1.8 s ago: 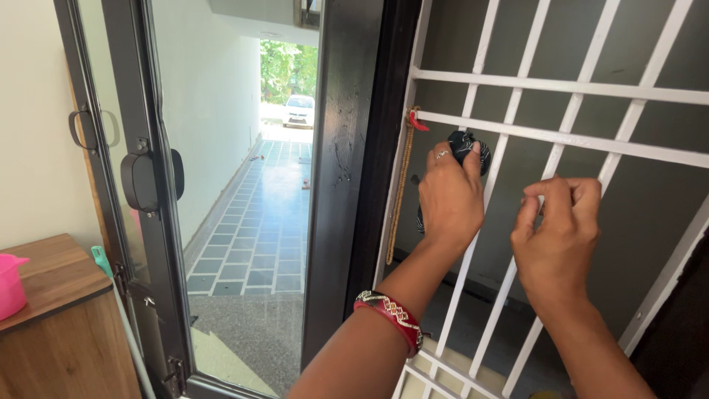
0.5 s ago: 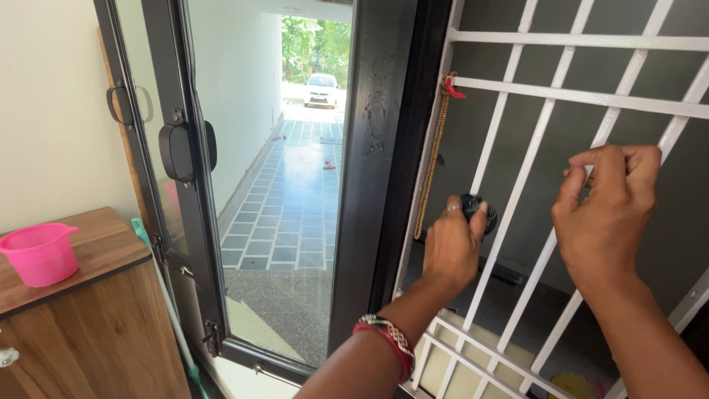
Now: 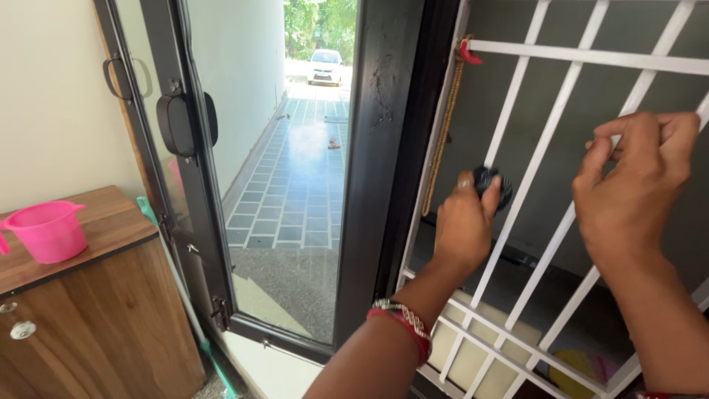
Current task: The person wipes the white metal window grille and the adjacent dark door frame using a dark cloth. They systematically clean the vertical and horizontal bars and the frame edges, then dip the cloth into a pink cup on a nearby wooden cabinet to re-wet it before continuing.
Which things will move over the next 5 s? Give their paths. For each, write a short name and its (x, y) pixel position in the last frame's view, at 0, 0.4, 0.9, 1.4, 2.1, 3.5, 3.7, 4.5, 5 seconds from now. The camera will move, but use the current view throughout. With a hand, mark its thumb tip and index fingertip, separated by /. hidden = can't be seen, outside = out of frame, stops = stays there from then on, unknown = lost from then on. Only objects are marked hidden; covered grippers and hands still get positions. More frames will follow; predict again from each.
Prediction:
dark cloth: (491, 188) (476, 234) (452, 273) (439, 260) (475, 118) (459, 228) (459, 227) (459, 227) (444, 263)
dark-framed glass window panel: (282, 133) (282, 133) (282, 133) (282, 133) (282, 133) (300, 144) (297, 142) (298, 148) (296, 152)
left hand: (497, 180)/(478, 189) (483, 221)/(466, 229) (467, 272)/(447, 263) (446, 243)/(424, 243) (462, 177)/(484, 135) (406, 151)/(402, 108) (407, 154)/(403, 107) (415, 167)/(428, 127) (422, 169)/(427, 126)
right hand: (608, 144)/(604, 150) (599, 147)/(598, 150) (607, 147)/(604, 151) (525, 211)/(540, 184) (450, 166)/(477, 141) (441, 234)/(469, 225) (442, 230)/(466, 223) (443, 224)/(466, 219) (428, 265)/(453, 258)

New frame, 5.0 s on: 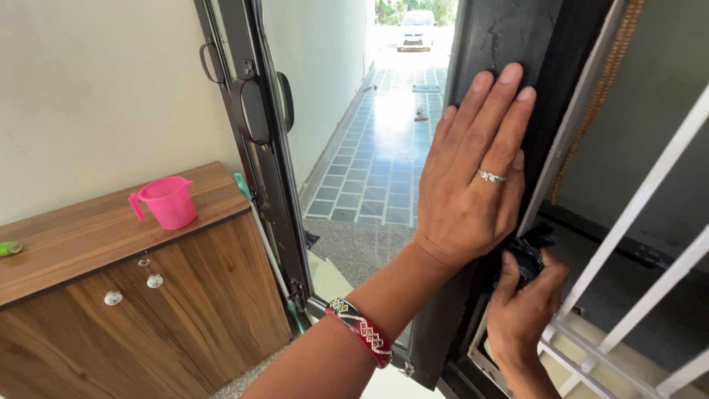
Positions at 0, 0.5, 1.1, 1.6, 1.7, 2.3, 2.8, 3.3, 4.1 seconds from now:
dark cloth: (526, 257) (535, 257) (527, 264) (517, 279) (529, 286) (516, 268) (520, 259) (527, 271) (535, 278)
dark-framed glass window panel: (363, 131) (366, 127) (363, 130) (364, 124) (361, 120) (368, 123) (380, 124) (382, 124) (385, 128)
left hand: (511, 151)/(524, 99) (519, 168)/(523, 115) (512, 176)/(517, 126) (515, 164)/(523, 116) (508, 168)/(519, 119) (473, 213)/(490, 179) (472, 214)/(492, 184) (469, 212)/(490, 186) (468, 215)/(489, 189)
right hand: (505, 257)/(537, 251) (520, 252)/(551, 245) (515, 254)/(546, 245) (515, 301)/(532, 276) (524, 308)/(540, 276) (515, 306)/(510, 273) (506, 287)/(513, 251) (518, 295)/(522, 259) (530, 306)/(533, 266)

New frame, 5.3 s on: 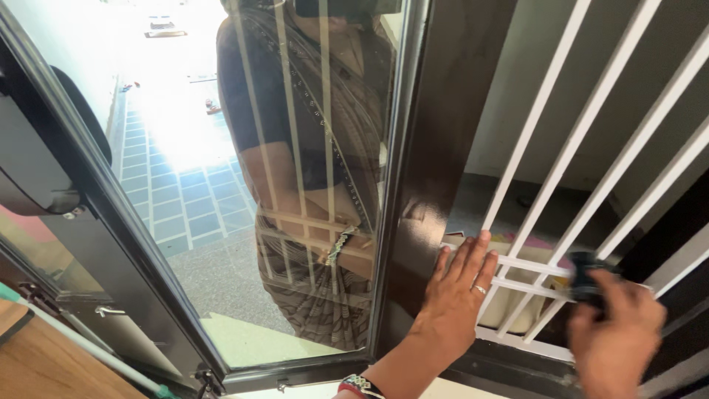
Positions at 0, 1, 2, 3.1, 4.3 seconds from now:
dark cloth: (589, 279) (574, 281) (638, 291) outside outside
dark-framed glass window panel: (249, 150) (265, 123) stops
left hand: (465, 306)/(489, 251) (473, 295)/(492, 246) (507, 305)/(551, 253) (636, 266)/(651, 190) (620, 286)/(636, 196)
right hand: (586, 305)/(593, 276) (554, 296)/(578, 267) (633, 318)/(645, 282) outside outside

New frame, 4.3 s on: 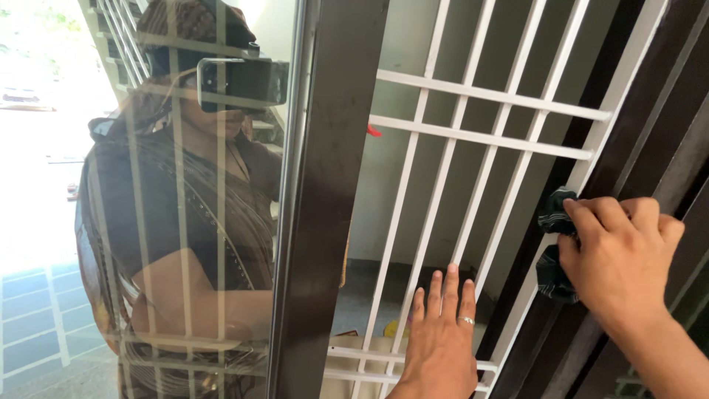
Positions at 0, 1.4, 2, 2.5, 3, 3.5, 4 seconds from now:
dark cloth: (557, 238) (512, 341) (487, 379) (454, 374) (454, 366) (446, 364) (403, 382)
left hand: (466, 359)/(462, 282) (442, 367)/(442, 325) (396, 367)/(392, 347) (366, 374)/(366, 355) (345, 385)/(350, 352) outside/(353, 352) (350, 397)/(351, 361)
right hand: (570, 233)/(574, 205) (522, 361)/(519, 330) outside/(500, 372) (456, 384)/(459, 361) (454, 373)/(463, 350) (444, 372)/(450, 345) (411, 373)/(430, 357)

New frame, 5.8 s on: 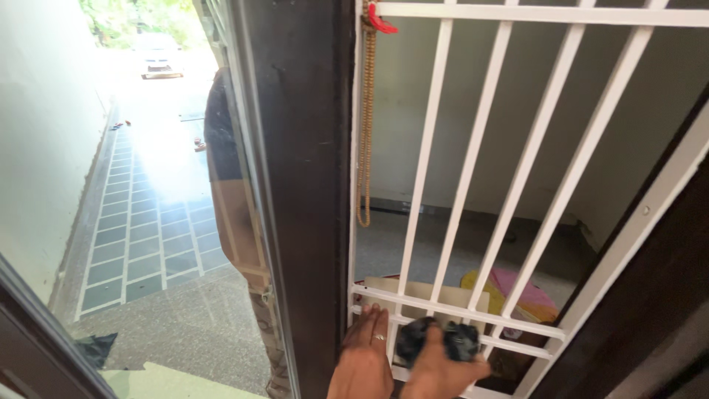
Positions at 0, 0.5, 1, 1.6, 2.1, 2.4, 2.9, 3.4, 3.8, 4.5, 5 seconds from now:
dark cloth: (436, 340) (418, 341) (397, 340) (368, 337) (367, 308) (356, 316) (348, 352) (353, 336) (359, 343) (360, 347) (359, 390)
dark-framed glass window panel: (138, 177) (138, 177) (138, 177) (153, 174) (134, 177) (115, 180) (116, 201) (117, 207) (121, 218) (130, 221) (139, 217)
left hand: (382, 352)/(381, 310) (353, 366)/(360, 325) (345, 382)/(360, 342) (347, 362)/(352, 353) (325, 377)/(338, 365) (318, 390)/(328, 366) (312, 385)/(321, 360) (312, 394)/(324, 368) outside/(327, 374) outside/(328, 377) outside/(332, 385)
right hand: (434, 325)/(470, 349) (416, 327)/(445, 352) (391, 325)/(412, 344) (357, 345)/(370, 323) (348, 325)/(373, 303) (342, 331)/(362, 310) (339, 369)/(347, 337) (344, 355)/(351, 324) (350, 361)/(359, 329) (348, 362)/(355, 333) outside/(350, 382)

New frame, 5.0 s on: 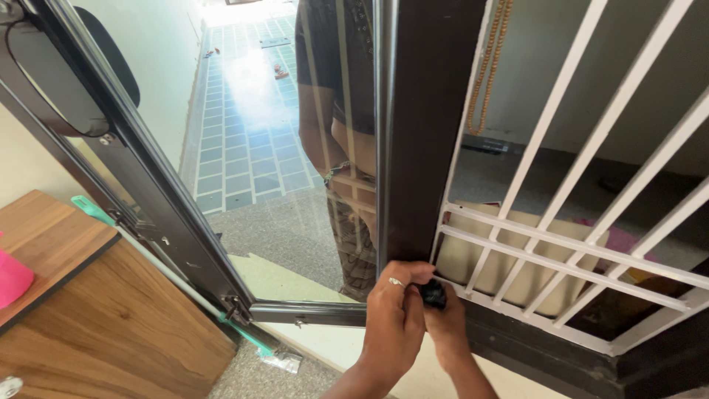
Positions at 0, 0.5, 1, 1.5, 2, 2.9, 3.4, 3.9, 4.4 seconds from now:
dark cloth: (432, 293) (447, 277) (437, 293) (437, 294) (461, 306) (487, 306) (512, 320) (512, 326) (485, 308)
dark-framed glass window panel: (257, 105) (257, 104) (251, 103) (239, 102) stops
left hand: (406, 290)/(425, 269) (407, 299)/(431, 275) (406, 298)/(430, 272) (403, 295)/(423, 274) (429, 317)/(447, 292) (436, 342)/(441, 288) (440, 337)/(442, 288) (434, 349)/(440, 292) (433, 342)/(441, 287)
right hand: (416, 297)/(423, 285) (450, 288)/(453, 263) (453, 313)/(443, 286) (436, 311)/(435, 287) (456, 333)/(455, 302) (466, 325)/(467, 292) (484, 343)/(492, 309) (491, 357)/(490, 324) (465, 335)/(464, 309)

